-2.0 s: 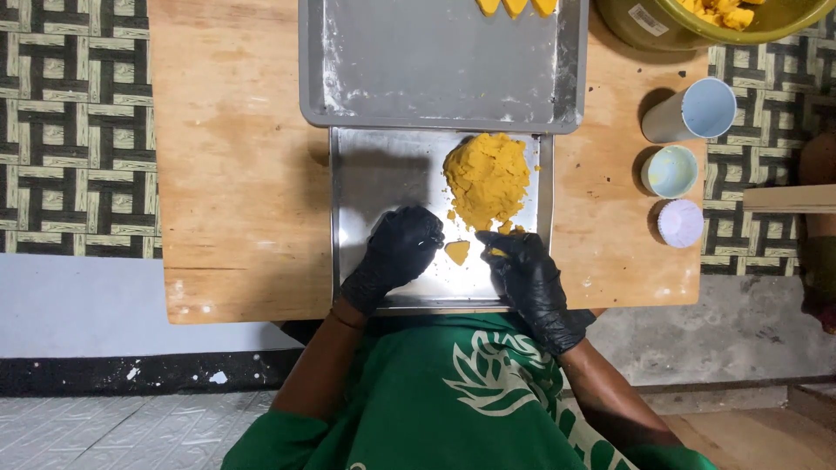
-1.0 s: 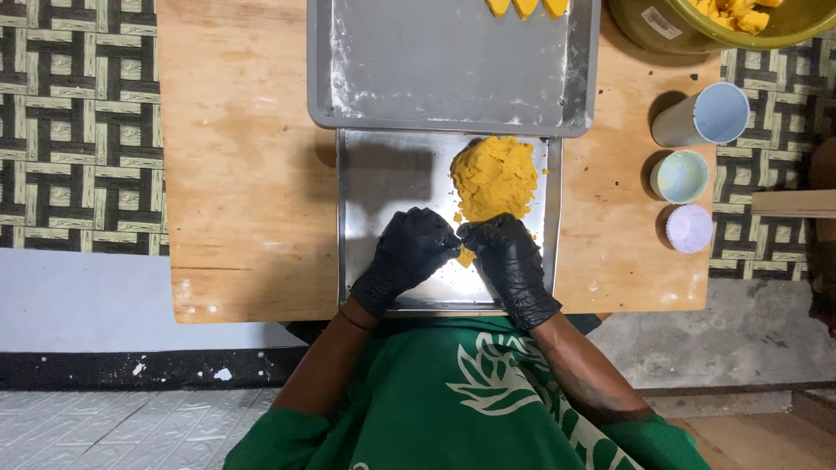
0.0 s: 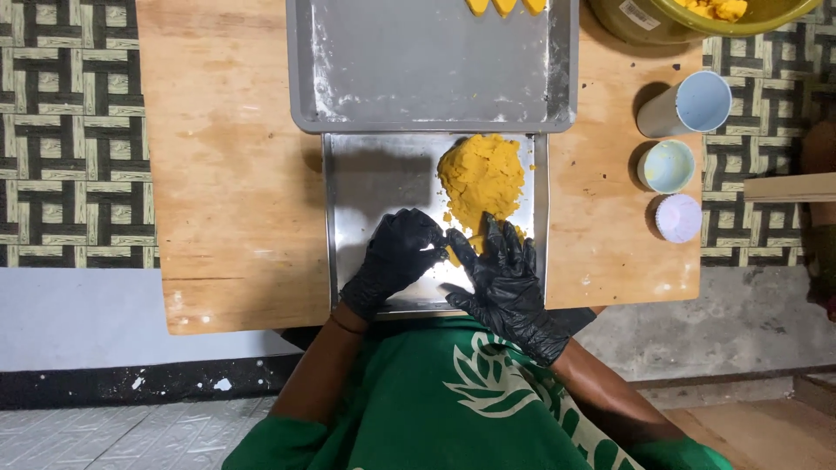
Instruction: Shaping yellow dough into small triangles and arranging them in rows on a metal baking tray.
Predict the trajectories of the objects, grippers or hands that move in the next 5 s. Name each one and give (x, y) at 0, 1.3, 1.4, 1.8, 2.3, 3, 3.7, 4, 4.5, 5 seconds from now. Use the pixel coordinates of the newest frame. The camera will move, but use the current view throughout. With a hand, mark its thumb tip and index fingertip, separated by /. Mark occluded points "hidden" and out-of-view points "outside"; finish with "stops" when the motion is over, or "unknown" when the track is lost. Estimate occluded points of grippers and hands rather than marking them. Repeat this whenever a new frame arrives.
left hand: (450, 254)/(436, 246) (445, 253)/(430, 250) (445, 253)/(430, 249) (447, 251)/(431, 250) (455, 258)/(455, 232) (451, 260)/(451, 238) (448, 254)/(448, 238) (448, 253)/(449, 235) (447, 245)/(448, 217) (436, 235)/(439, 187)
right hand: (440, 288)/(448, 236) (439, 278)/(460, 226) (446, 278)/(464, 228) (443, 293)/(466, 238) (444, 296)/(465, 248) (434, 290)/(469, 235) (437, 290)/(454, 239) (436, 300)/(457, 235) (434, 294)/(452, 228) (430, 299)/(440, 233)

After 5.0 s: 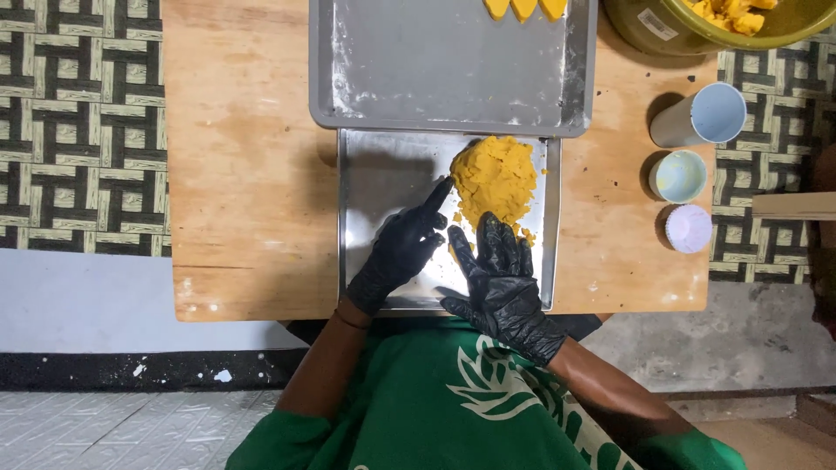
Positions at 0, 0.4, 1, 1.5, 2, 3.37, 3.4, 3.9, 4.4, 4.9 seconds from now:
left hand: (446, 234)/(451, 186) (439, 240)/(444, 184) (438, 238)/(444, 183) (439, 235)/(446, 184) (454, 259)/(463, 217) (442, 237)/(430, 235) (444, 236)/(430, 235) (442, 234)/(427, 234) (438, 234)/(425, 234) (438, 230)/(430, 228)
right hand: (437, 297)/(450, 232) (436, 294)/(448, 233) (435, 304)/(435, 240) (442, 290)/(455, 229) (451, 279)/(470, 228) (436, 279)/(452, 220) (435, 280)/(451, 220) (433, 286)/(445, 230) (425, 287)/(441, 225) (425, 287)/(435, 234)

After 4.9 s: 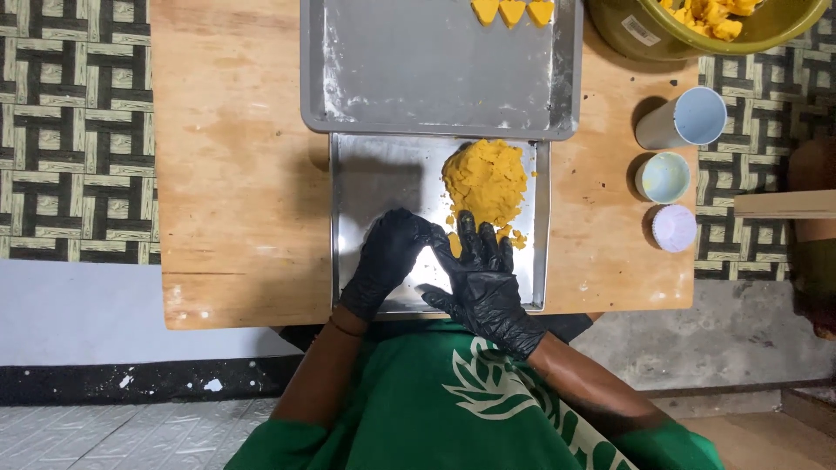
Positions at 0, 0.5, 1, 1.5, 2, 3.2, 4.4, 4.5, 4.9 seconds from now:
right hand: (421, 290)/(430, 237) (423, 287)/(435, 233) (423, 285)/(441, 227) (429, 285)/(446, 227) (429, 283)/(448, 226) (425, 290)/(439, 227) (425, 298)/(430, 237) (421, 310)/(423, 247) (428, 283)/(439, 231)

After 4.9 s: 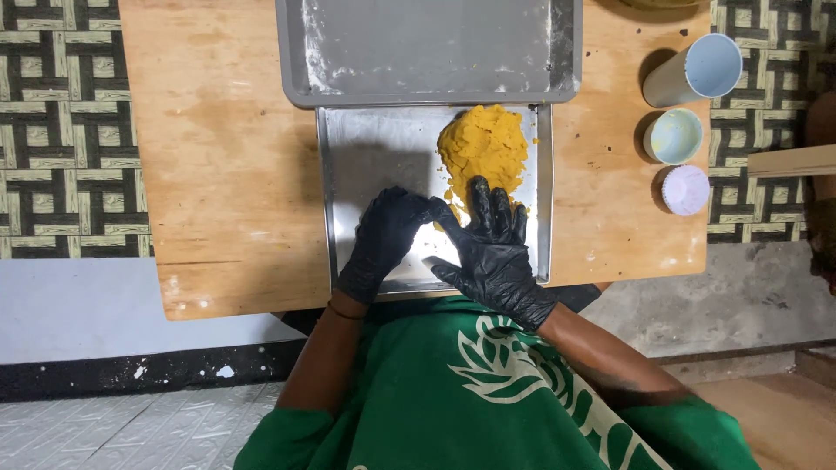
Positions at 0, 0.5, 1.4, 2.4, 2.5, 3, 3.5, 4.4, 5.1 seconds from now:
yellow dough triangle: (447, 219) (447, 217) (452, 218) (443, 221) (444, 225) (456, 214) (444, 218) (452, 218) (432, 210)
left hand: (429, 214)/(427, 206) (429, 214)/(422, 208) (447, 225)/(443, 211) (435, 231)/(430, 222) (434, 234)/(430, 224) (425, 220)/(424, 207) (432, 222)/(425, 204) (447, 228)/(443, 201) (429, 229)/(419, 218)
right hand: (427, 261)/(435, 206) (431, 254)/(450, 195) (442, 245)/(461, 195) (428, 262)/(443, 204) (430, 265)/(441, 202) (425, 267)/(430, 209) (429, 266)/(441, 198) (468, 235)/(469, 216) (443, 217)/(438, 202)

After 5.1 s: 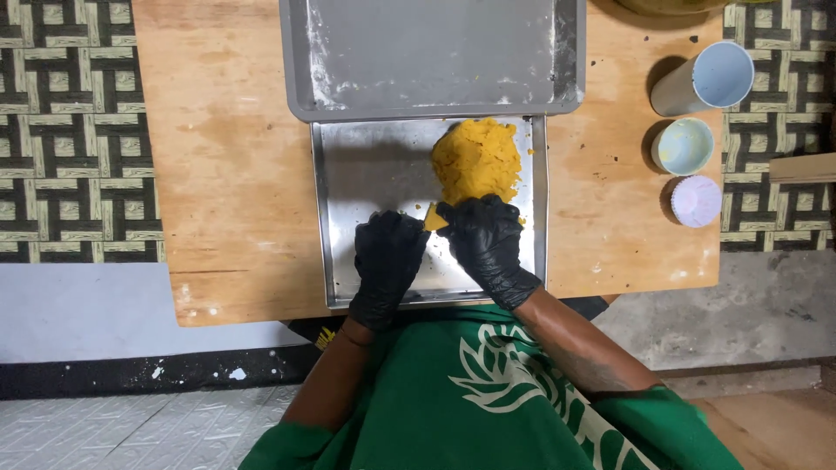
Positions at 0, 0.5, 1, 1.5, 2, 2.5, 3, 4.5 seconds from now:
yellow dough triangle: (434, 219) (431, 212) (427, 204) (421, 210) stops
left hand: (431, 238)/(421, 228) (409, 241)/(401, 240) (412, 246)/(397, 244) (409, 239)/(401, 220) (413, 215)/(412, 173) (418, 234)/(401, 187) (408, 239)/(391, 184) (397, 229)/(384, 172)
right hand: (445, 227)/(440, 212) (402, 254)/(405, 195) (397, 255)/(397, 190) (407, 245)/(416, 183) (435, 246)/(437, 210) (404, 250)/(417, 186) (405, 275)/(399, 208) (403, 279)/(390, 213)

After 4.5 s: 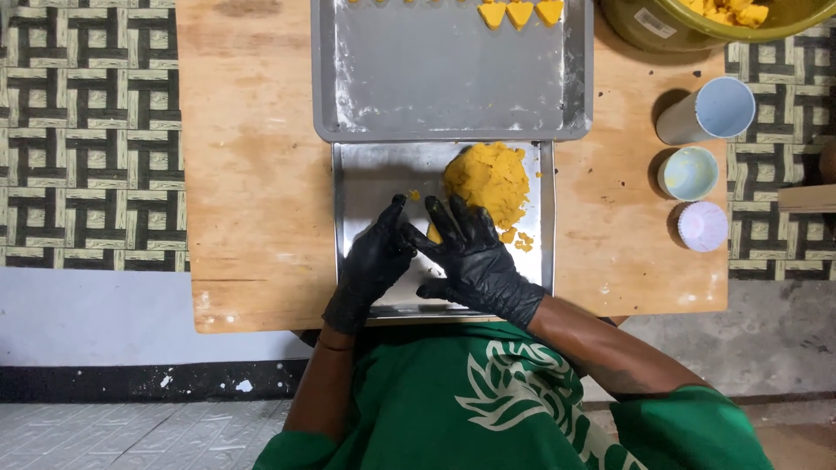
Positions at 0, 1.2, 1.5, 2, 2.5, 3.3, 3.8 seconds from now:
left hand: (409, 247)/(399, 192) (430, 239)/(425, 217) (426, 232)/(421, 221) (424, 235)/(420, 225) (425, 238)/(421, 228) (428, 235)/(421, 226) (425, 253)/(420, 240)
right hand: (414, 294)/(404, 231) (441, 236)/(440, 214) (440, 233)/(441, 213) (439, 235)/(439, 213) (442, 232)/(440, 212) (442, 234)/(440, 213) (445, 251)/(437, 228)

